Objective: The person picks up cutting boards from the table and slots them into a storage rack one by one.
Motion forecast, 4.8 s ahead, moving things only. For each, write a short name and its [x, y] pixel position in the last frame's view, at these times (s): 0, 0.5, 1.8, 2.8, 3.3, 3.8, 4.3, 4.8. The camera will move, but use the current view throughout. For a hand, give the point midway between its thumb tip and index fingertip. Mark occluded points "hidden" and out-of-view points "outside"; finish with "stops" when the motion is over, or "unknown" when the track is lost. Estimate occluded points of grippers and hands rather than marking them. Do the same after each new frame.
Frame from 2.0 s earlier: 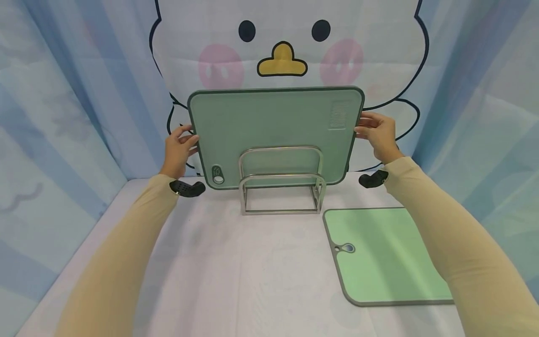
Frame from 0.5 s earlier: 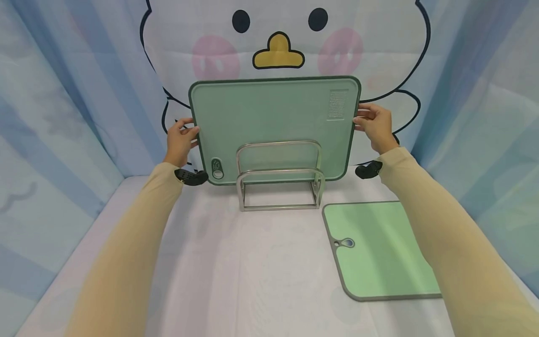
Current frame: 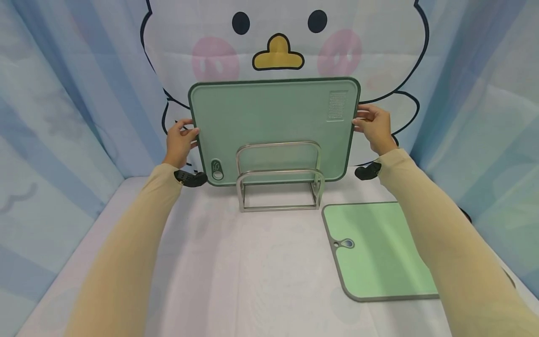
left hand: [201, 125] [201, 124] [203, 129] [274, 177] [299, 190] [317, 206] [325, 214] [331, 221]
right hand: [354, 115] [353, 114] [361, 121] [367, 162] [382, 169] [397, 176] [409, 184] [424, 191]

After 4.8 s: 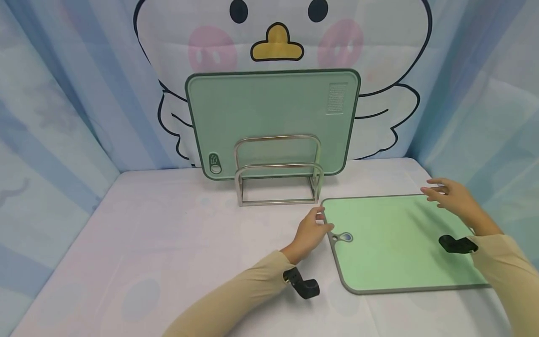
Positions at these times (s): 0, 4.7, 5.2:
light green cutting board with gray rim: [406, 241] [411, 237] [412, 228]

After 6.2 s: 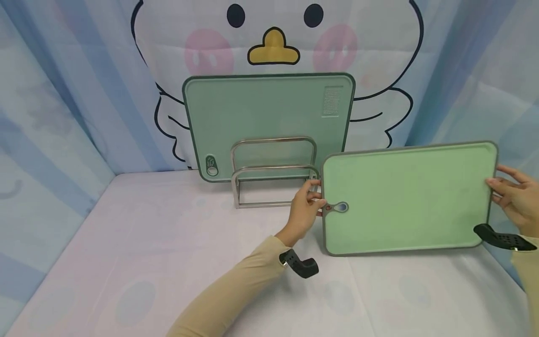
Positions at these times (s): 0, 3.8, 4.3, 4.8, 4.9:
light green cutting board with gray rim: [406, 200] [399, 148] [388, 147] [376, 147] [373, 148]
left hand: [327, 191] [319, 139] [310, 139] [299, 142] [297, 142]

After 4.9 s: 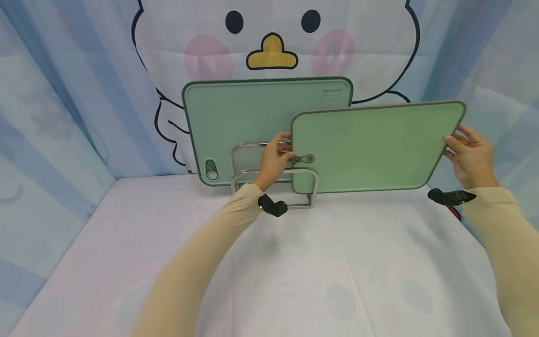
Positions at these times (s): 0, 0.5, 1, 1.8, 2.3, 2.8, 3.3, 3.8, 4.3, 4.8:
light green cutting board with gray rim: [371, 151] [357, 151] [347, 152] [336, 153] [327, 153] [317, 153] [316, 153] [310, 153] [306, 152] [302, 153]
left hand: [296, 145] [284, 146] [273, 147] [265, 148] [256, 148] [248, 149] [245, 149] [239, 148] [235, 148] [231, 146]
right hand: [447, 130] [431, 133] [420, 136] [411, 137] [399, 136] [389, 135] [386, 137] [381, 138] [375, 136] [373, 140]

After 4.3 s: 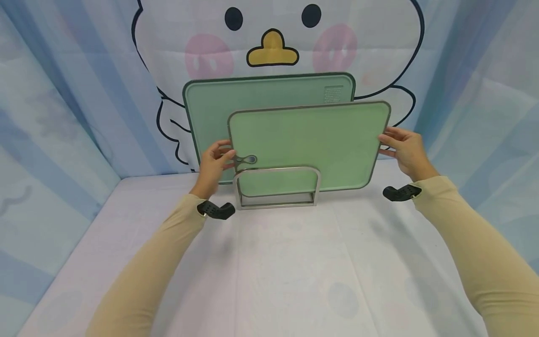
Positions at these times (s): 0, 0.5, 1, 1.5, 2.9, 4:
light green cutting board with gray rim: [307, 150] [304, 150] [299, 151] [295, 152] [275, 154] [272, 151]
left hand: [236, 146] [232, 144] [227, 145] [223, 147] [202, 149] [202, 146]
right hand: [378, 133] [376, 136] [370, 136] [367, 137] [346, 137] [342, 135]

